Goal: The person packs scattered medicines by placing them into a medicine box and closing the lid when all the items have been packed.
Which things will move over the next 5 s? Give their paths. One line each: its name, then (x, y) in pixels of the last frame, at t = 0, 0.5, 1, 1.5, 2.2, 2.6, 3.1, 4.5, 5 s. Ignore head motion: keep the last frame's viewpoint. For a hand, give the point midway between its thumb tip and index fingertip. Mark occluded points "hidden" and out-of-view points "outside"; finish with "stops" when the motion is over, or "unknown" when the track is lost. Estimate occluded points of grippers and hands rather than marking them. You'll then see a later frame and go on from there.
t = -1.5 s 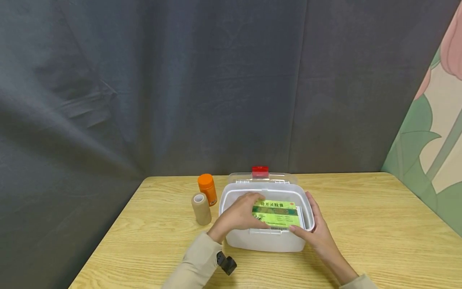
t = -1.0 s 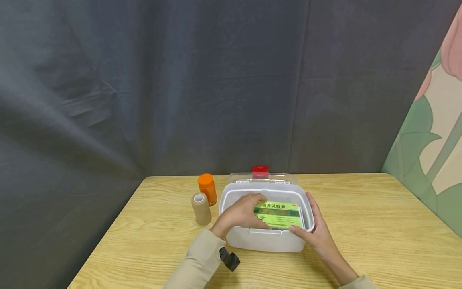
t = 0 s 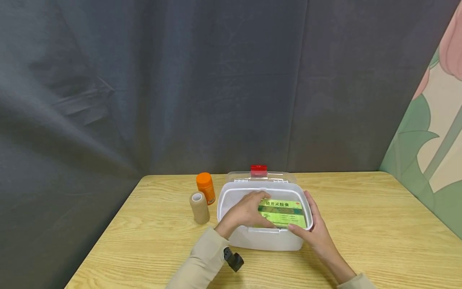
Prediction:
left hand: (278, 213) (279, 212) (273, 199) (262, 181) (237, 173) (224, 173) (210, 172) (200, 189) (202, 195)

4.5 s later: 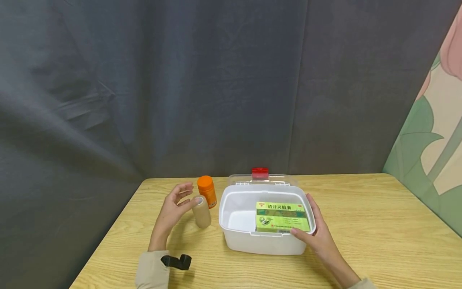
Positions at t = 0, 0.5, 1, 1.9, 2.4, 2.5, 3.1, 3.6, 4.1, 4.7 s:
beige bandage roll: (201, 212) (201, 212) (201, 212) (199, 212) (193, 207) (191, 204) (188, 192) (202, 185) (217, 183) (237, 189)
left hand: (201, 192) (203, 199) (206, 203) (204, 204) (198, 196) (195, 194) (193, 183) (207, 176) (221, 173) (243, 180)

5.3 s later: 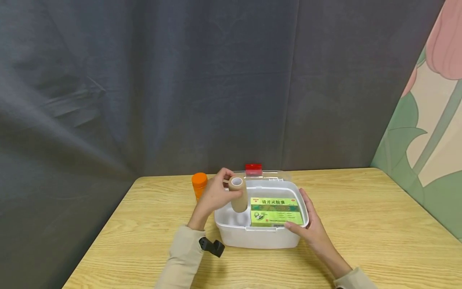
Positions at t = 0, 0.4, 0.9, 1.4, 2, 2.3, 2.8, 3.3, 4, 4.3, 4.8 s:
beige bandage roll: (238, 194) (238, 200) (239, 206) stops
left hand: (244, 186) (248, 192) (248, 197) (248, 197) (240, 175) (222, 165) (201, 163) (199, 171) (204, 180) stops

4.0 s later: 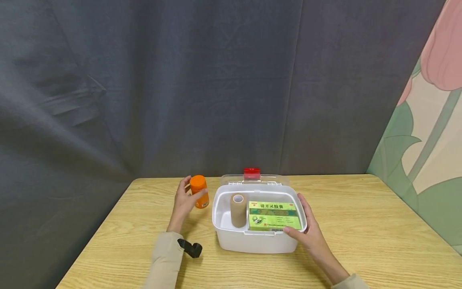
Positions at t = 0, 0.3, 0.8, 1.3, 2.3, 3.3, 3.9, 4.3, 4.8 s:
orange pill bottle: (200, 192) (200, 191) (200, 191) (198, 191) (199, 173) (220, 185) (230, 201) (234, 209) (236, 215)
left hand: (203, 183) (204, 183) (203, 184) (200, 183) (202, 166) (224, 176) (235, 191) (242, 203) (245, 214)

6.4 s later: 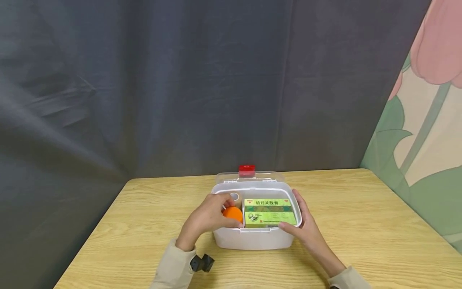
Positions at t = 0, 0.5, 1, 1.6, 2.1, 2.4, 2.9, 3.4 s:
left hand: (244, 218) (239, 214) (223, 192) (206, 165) (208, 168) (212, 172) (219, 179) (221, 180)
right hand: (292, 206) (292, 206) (298, 200) (309, 172) (302, 173) (297, 175) (290, 178) (286, 180)

